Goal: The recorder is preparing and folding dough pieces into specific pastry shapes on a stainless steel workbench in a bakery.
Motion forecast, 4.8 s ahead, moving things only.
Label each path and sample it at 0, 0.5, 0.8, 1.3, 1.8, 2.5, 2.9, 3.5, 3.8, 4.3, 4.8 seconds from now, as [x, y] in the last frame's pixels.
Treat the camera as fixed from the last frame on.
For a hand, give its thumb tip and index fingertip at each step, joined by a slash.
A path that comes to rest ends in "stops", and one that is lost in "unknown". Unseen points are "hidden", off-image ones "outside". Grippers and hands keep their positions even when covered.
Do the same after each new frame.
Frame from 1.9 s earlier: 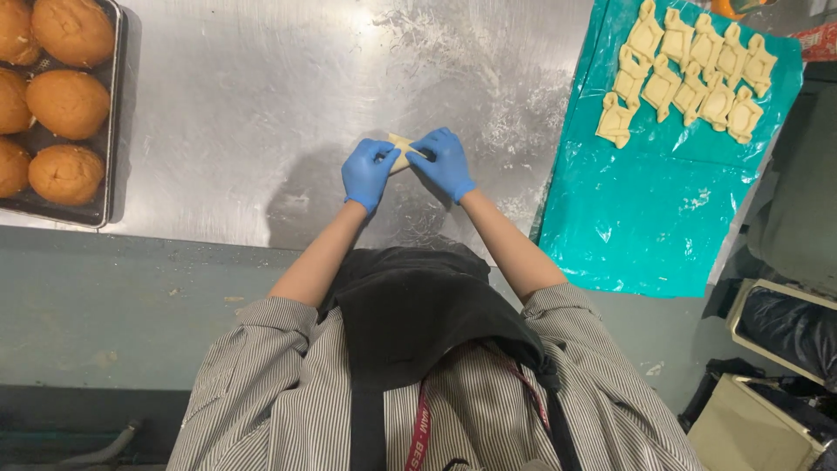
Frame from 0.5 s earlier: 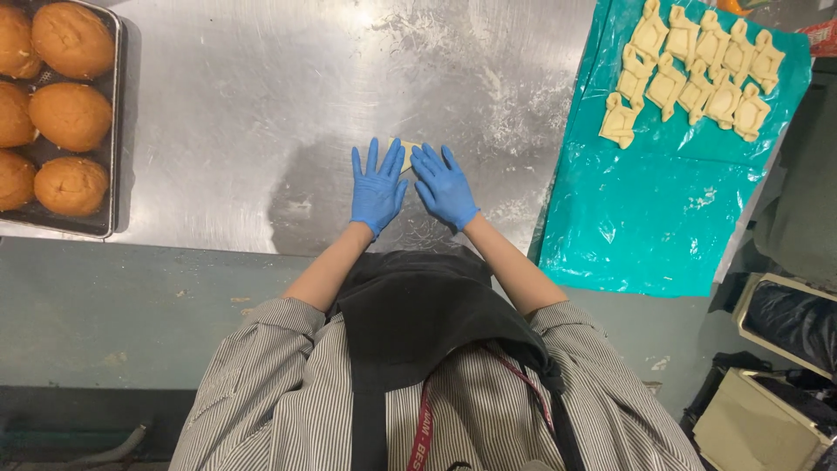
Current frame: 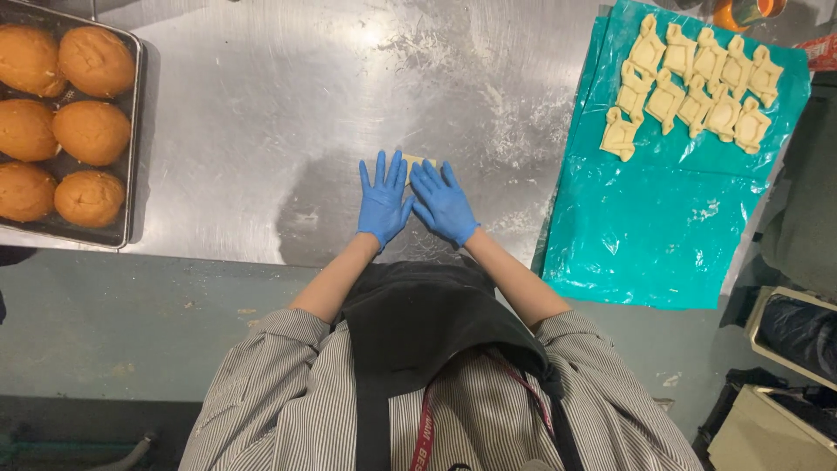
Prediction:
pale square of pastry dough: [412, 167] [410, 167] [405, 170] [421, 40] outside stops
pale square of pastry dough: hidden hidden hidden outside outside [399, 173] [406, 198] [406, 183] [405, 177] stops
left hand: [413, 198]/[403, 162] [415, 200]/[402, 162] [384, 173]/[366, 140] [359, 139]/[340, 112] [361, 126]/[346, 102] [352, 143]/[347, 126] [387, 221]/[394, 202] [407, 197]/[404, 193] [399, 180]/[393, 165] [397, 171]/[395, 166] [397, 167]/[397, 163]
right hand: [412, 204]/[414, 172] [417, 200]/[416, 172] [407, 181]/[419, 158] [427, 37]/[440, 23] outside [411, 167]/[417, 153] [419, 216]/[419, 200] [411, 201]/[415, 191] [412, 178]/[422, 174] [410, 171]/[422, 168] [422, 188]/[428, 175]

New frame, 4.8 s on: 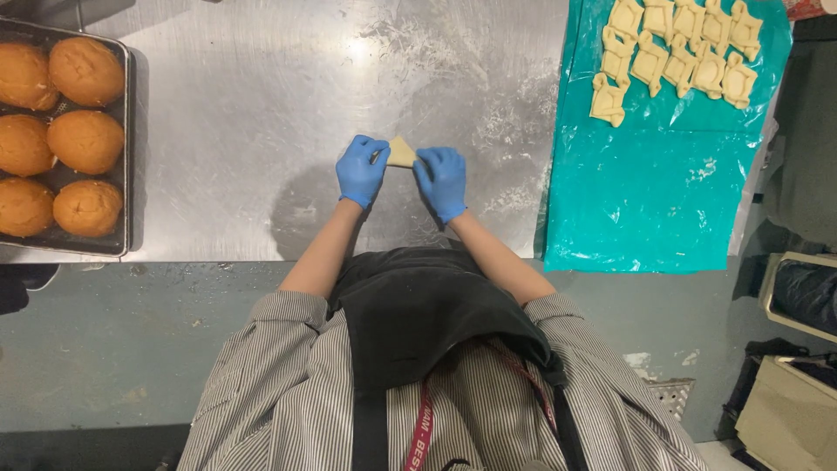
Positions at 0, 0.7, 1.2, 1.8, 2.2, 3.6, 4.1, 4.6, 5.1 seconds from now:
pale square of pastry dough: [399, 154] [397, 154] [401, 154] [395, 140] outside hidden hidden hidden hidden
pale square of pastry dough: outside outside outside outside outside [405, 182] [400, 176] [397, 168] [400, 164]
left hand: [387, 150]/[386, 146] [399, 195]/[397, 160] [391, 191]/[391, 156] [395, 142]/[380, 116] [378, 121]/[363, 108] [384, 161]/[390, 151] [399, 202]/[392, 195] [390, 169]/[384, 169] [398, 193]/[400, 172]
right hand: [413, 168]/[417, 155] [402, 197]/[399, 165] [409, 203]/[408, 168] [408, 150]/[411, 140] outside [421, 205]/[416, 190] [412, 181]/[415, 176] [402, 168]/[411, 151] [403, 165]/[413, 153]

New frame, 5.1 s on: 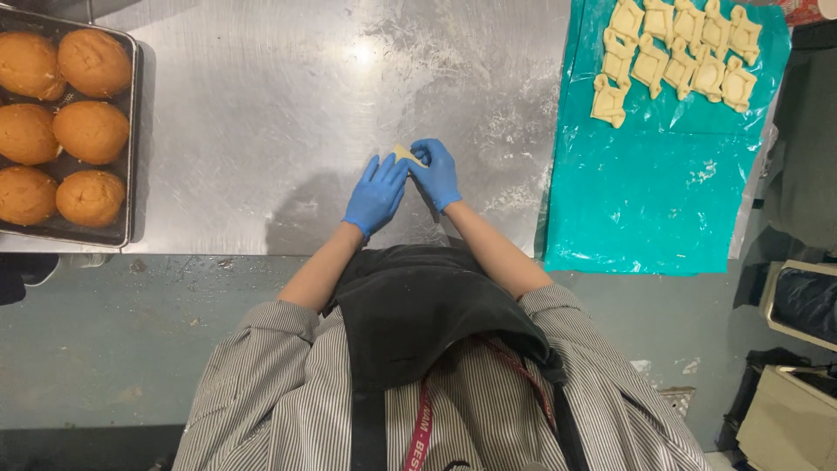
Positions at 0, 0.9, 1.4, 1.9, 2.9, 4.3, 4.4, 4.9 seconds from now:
pale square of pastry dough: [402, 157] [406, 163] [412, 161] outside outside hidden hidden hidden
pale square of pastry dough: hidden hidden hidden outside [429, 13] [396, 179] stops
left hand: [399, 186]/[402, 165] [403, 206]/[397, 168] [409, 165]/[404, 150] [380, 118]/[368, 106] [378, 119]/[375, 111] [391, 181]/[383, 182] [390, 180]/[382, 182] [396, 205]/[396, 178]
right hand: [404, 158]/[415, 146] [421, 200]/[420, 169] [412, 169]/[418, 139] outside [441, 32]/[467, 4] [403, 170]/[410, 167] stops

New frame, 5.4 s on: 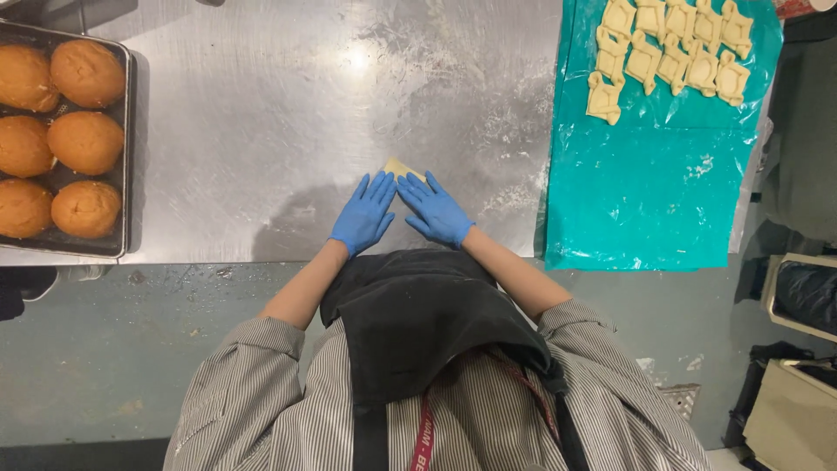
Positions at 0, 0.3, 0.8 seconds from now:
left hand: [393, 213]/[392, 181] [393, 219]/[387, 180] [404, 175]/[394, 164]
right hand: [407, 217]/[398, 183] [414, 214]/[408, 181] [407, 190]/[415, 154]

